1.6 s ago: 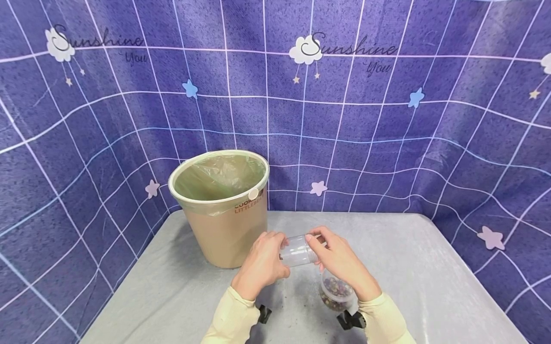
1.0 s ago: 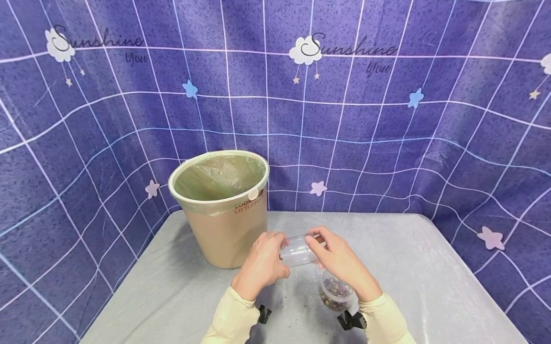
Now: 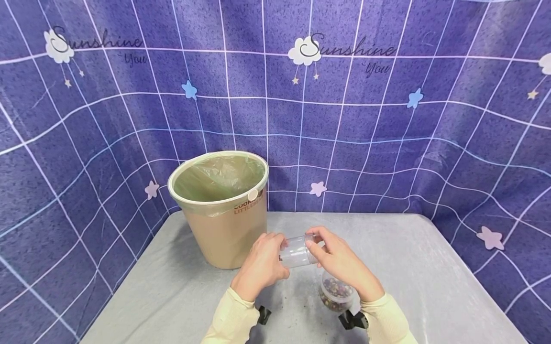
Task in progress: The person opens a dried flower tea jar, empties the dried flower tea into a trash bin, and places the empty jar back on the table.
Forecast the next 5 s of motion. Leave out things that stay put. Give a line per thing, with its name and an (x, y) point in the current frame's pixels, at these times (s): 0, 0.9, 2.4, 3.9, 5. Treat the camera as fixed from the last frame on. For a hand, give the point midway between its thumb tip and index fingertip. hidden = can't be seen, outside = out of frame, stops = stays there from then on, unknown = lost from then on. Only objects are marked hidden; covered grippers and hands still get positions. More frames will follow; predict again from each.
right hand: (299, 239) (300, 240) (300, 243) (301, 247) (303, 250)

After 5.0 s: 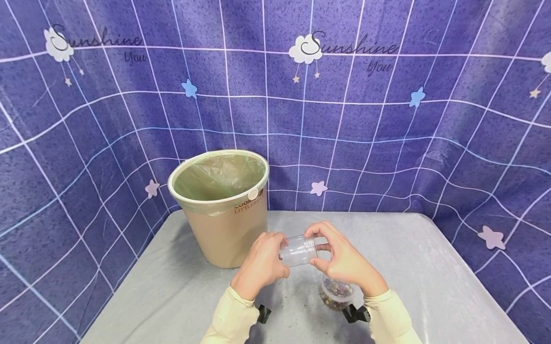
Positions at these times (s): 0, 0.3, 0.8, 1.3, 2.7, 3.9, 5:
right hand: (304, 250) (305, 251) (306, 253) (306, 255) (299, 246) (303, 237) (301, 240)

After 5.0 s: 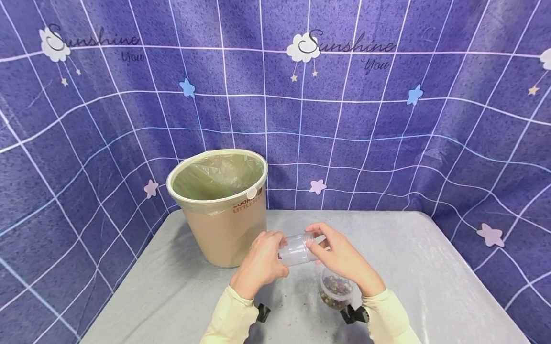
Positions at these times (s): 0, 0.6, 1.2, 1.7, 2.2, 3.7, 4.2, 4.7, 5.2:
clear plastic tea jar: (293, 249) (292, 249) (292, 250) (293, 250) (293, 249) (274, 237) (262, 228) (257, 225) (255, 225)
clear plastic jar lid: (313, 247) (311, 246) (312, 247) (312, 247) (313, 246) (308, 252) (296, 265) (290, 281) (290, 287)
left hand: (278, 259) (277, 258) (277, 259) (277, 258) (277, 258) (262, 246) (251, 240) (248, 239) (245, 237)
right hand: (300, 238) (299, 241) (303, 245) (304, 247) (305, 247) (300, 252) (289, 262) (280, 277) (280, 287)

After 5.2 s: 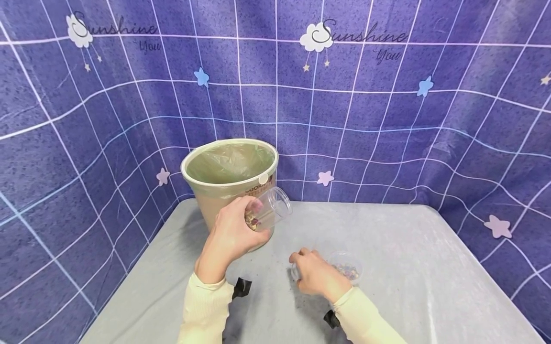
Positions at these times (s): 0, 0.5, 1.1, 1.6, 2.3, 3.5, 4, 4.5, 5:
clear plastic tea jar: (267, 209) (266, 209) (264, 209) (262, 209) (260, 207) (233, 199) (218, 201) (204, 197) (195, 187)
left hand: (258, 221) (256, 220) (253, 221) (252, 220) (250, 217) (221, 211) (204, 213) (192, 208) (182, 198)
right hand: (289, 273) (290, 278) (290, 279) (290, 279) (288, 274) (283, 213) (276, 194) (256, 181) (242, 185)

